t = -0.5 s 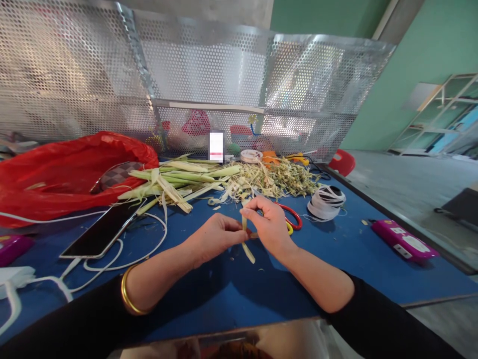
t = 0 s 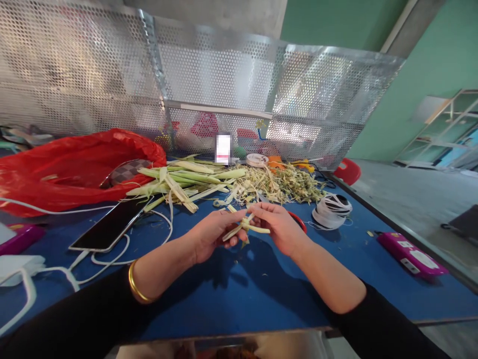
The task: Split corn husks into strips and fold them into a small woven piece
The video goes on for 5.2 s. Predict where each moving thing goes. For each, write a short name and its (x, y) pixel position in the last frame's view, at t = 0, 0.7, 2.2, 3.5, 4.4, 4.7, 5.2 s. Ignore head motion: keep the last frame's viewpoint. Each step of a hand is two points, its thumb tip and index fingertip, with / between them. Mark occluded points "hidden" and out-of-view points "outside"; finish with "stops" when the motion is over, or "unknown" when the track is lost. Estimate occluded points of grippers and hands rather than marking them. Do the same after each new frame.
cross-shaped woven corn husk piece: (244, 224) (246, 228) (237, 215) (240, 211) (240, 222) (240, 224) (248, 244)
left hand: (248, 211)/(250, 229) (256, 228)/(251, 241) (246, 212)/(241, 213) (246, 211)/(239, 221) (251, 221)/(249, 225) (252, 228)/(247, 233) (259, 238)/(251, 250)
right hand: (251, 207)/(251, 215) (252, 208)/(255, 216) (242, 238)/(238, 242) (245, 224)/(247, 237) (250, 211)/(251, 218) (251, 210)/(252, 217) (244, 219)/(246, 226)

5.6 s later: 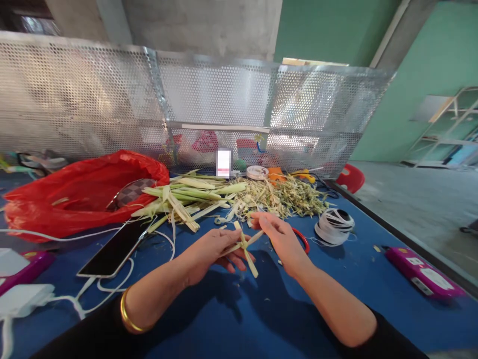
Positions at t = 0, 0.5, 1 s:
left hand: (247, 231)/(253, 247) (240, 249)/(238, 244) (242, 244)/(238, 236)
right hand: (258, 219)/(250, 221) (250, 231)/(250, 235) (251, 230)/(250, 234)

